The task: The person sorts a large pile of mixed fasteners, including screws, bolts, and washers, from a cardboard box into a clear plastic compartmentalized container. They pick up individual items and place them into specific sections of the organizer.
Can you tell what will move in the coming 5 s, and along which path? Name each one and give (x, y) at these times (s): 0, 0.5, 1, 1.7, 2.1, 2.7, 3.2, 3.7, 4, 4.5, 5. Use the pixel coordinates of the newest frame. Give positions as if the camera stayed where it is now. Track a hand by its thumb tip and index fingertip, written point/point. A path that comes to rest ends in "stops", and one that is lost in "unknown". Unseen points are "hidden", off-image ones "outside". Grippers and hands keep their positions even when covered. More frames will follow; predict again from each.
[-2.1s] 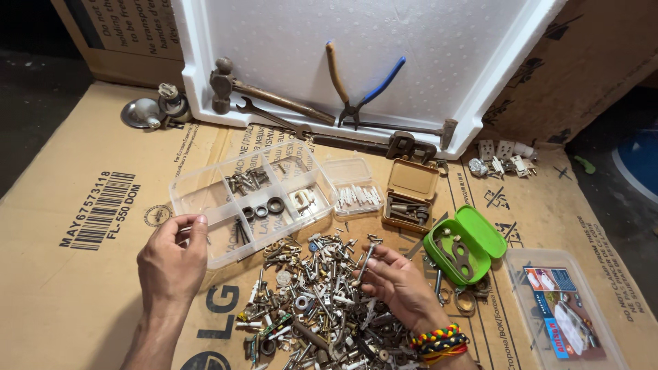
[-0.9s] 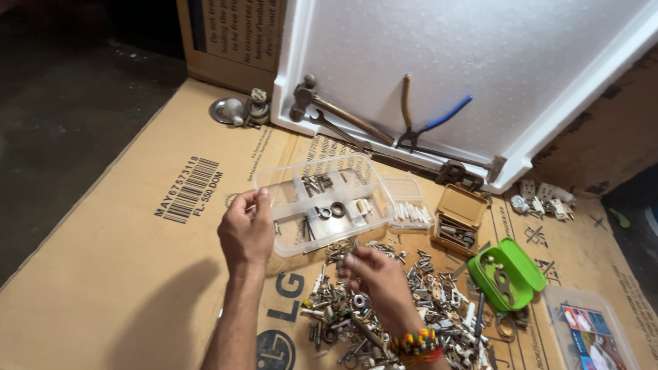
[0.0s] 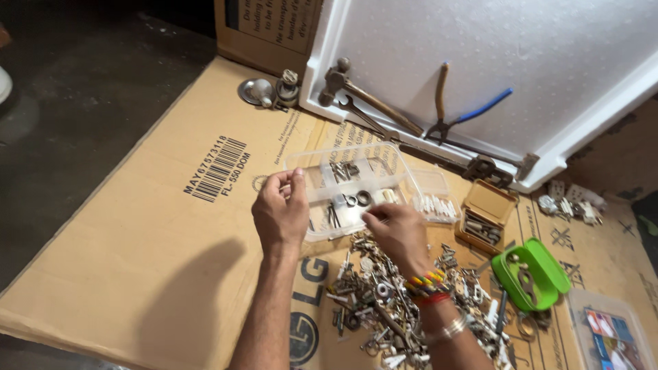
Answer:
clear plastic compartment organizer: (344, 191) (352, 191) stops
small thin screw: hidden hidden hidden hidden hidden hidden hidden hidden hidden (399, 302) (414, 317)
right hand: (365, 218)/(368, 215) (393, 286)/(397, 273) (390, 295)/(392, 282) (392, 303)/(396, 289) (394, 301)/(398, 292) (393, 296)/(395, 288) (405, 299)/(403, 292) (432, 297)/(432, 287) (449, 307)/(448, 296) (405, 311)/(404, 304) (423, 321)/(416, 314)

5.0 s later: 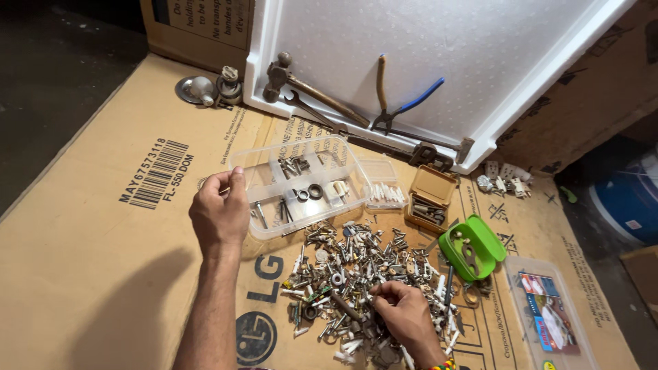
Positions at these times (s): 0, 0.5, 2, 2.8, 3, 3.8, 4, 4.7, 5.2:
small thin screw: (370, 297) (391, 269) (335, 156) (329, 160) (332, 158) (332, 157) hidden hidden hidden
left hand: (236, 169)/(235, 179) (240, 170)/(238, 180) (243, 169)/(244, 177) (249, 172)/(247, 180) (251, 172)/(248, 182) (243, 169)/(241, 178) (238, 168)/(239, 177) (236, 165)/(238, 175) (244, 170)/(244, 178)
right hand: (378, 300)/(372, 294) (395, 270)/(392, 263) (346, 150)/(338, 154) (362, 242)/(355, 237) (361, 262)/(356, 256) (345, 239)/(346, 231) (301, 206)/(298, 197) (279, 192)/(279, 187) (351, 261)/(348, 254)

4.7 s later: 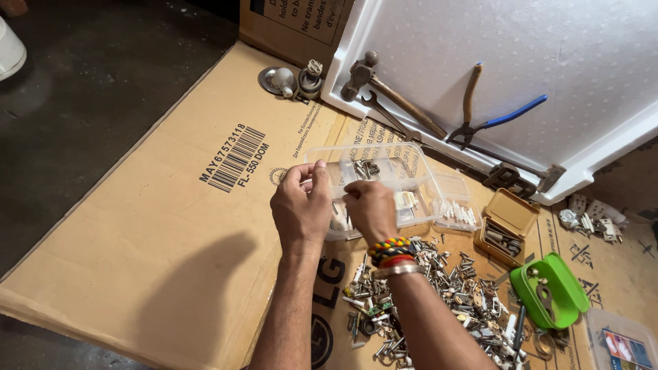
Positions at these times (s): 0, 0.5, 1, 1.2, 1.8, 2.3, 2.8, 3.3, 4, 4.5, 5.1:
white wall plug: hidden hidden (382, 297) (400, 284) (467, 245) (465, 213) (461, 214) hidden hidden hidden hidden
flat gray metal piece: hidden hidden hidden hidden hidden hidden hidden hidden (478, 333) (560, 300) (544, 297)
left hand: (320, 162)/(317, 172) (326, 168)/(321, 176) (333, 172)/(325, 181) (332, 173)/(325, 179) (330, 171)/(324, 179) (333, 172)/(326, 181) (333, 174)/(325, 181) (334, 181)/(323, 184) (435, 287)/(445, 279) (450, 262)/(459, 227) (382, 218)/(382, 201)
right hand: (347, 194)/(347, 189) (413, 279)/(410, 271) (386, 297)/(383, 290) (407, 290)/(405, 283) (464, 255)/(461, 249) (468, 208)/(472, 205) (491, 297)/(489, 288) (452, 283)/(452, 271) (486, 336)/(475, 329) (571, 308)/(577, 303) (556, 296)/(562, 294)

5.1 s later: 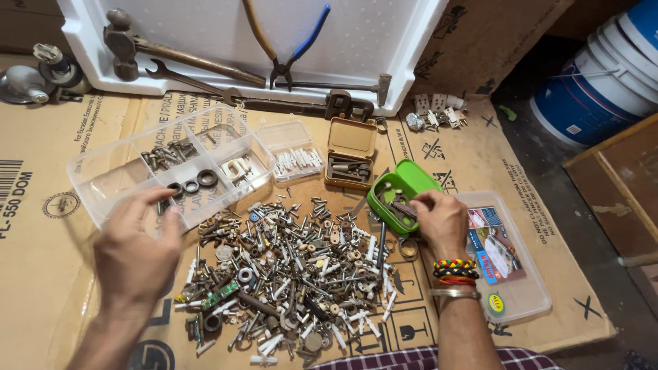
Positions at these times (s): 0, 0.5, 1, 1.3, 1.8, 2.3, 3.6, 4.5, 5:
white wall plug: hidden (370, 232) (340, 212) (312, 165) (304, 166) hidden hidden hidden hidden
silver bolt: hidden hidden hidden hidden hidden hidden hidden (208, 225) (150, 221)
left hand: (176, 213)/(169, 193) (138, 201)/(121, 185) (108, 194)/(95, 188) (107, 195)/(94, 190) (109, 193)/(100, 187) (117, 193)/(114, 192) (104, 193)/(102, 193) (70, 186)/(73, 186) (53, 186)/(57, 185)
right hand: (411, 204)/(416, 199) (368, 243)/(373, 228) (344, 213)/(347, 204) (317, 163)/(320, 160) (349, 188)/(347, 181) (373, 230)/(375, 225) (333, 295)/(329, 294) (221, 231)/(227, 230) (148, 220)/(151, 217)

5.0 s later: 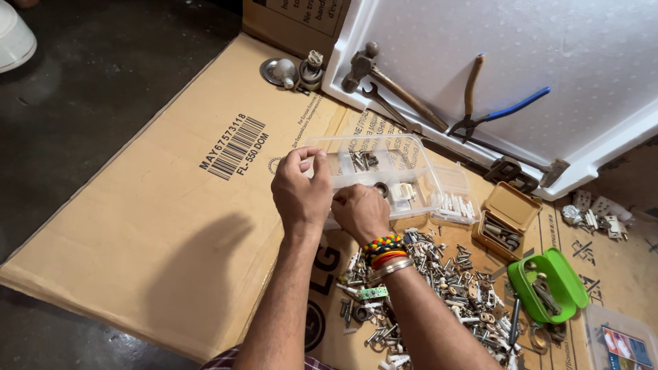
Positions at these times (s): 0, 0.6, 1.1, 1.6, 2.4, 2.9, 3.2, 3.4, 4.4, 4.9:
white wall plug: hidden hidden hidden (446, 313) (462, 201) (458, 204) hidden hidden hidden hidden
slim metal screw: hidden hidden hidden hidden hidden hidden hidden hidden (424, 270) (418, 233)
left hand: (320, 153)/(315, 152) (328, 158)/(323, 159) (336, 166)/(332, 166) (323, 156)/(317, 157) (319, 154)/(315, 156) (329, 158)/(325, 159) stops
right hand: (336, 200)/(336, 198) (428, 287)/(427, 284) (416, 319)/(415, 314) (454, 323)/(440, 305) (459, 197)/(464, 191) (460, 285)/(456, 277) (440, 279)/(429, 275) (439, 285)/(429, 282) (430, 279)/(424, 264) (425, 233)/(419, 224)

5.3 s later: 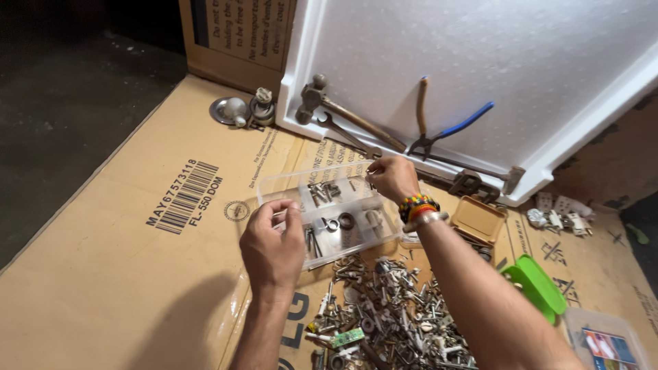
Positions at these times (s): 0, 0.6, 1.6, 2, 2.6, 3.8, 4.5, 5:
slim metal screw: (369, 173) (360, 190) (376, 187) (374, 184) (370, 193) (361, 197) (373, 192) (373, 192)
left hand: (294, 205)/(291, 205) (296, 207)/(294, 207) (302, 214)/(297, 216) (299, 212)/(294, 213) (291, 202)/(289, 204) (270, 203)/(271, 207) stops
right hand: (370, 178)/(371, 172) (406, 228)/(404, 224) (427, 296)/(427, 294) (436, 296)/(429, 288) (420, 304)/(424, 296) (393, 292)/(393, 286) (342, 299)/(366, 295) (426, 318)/(420, 316)

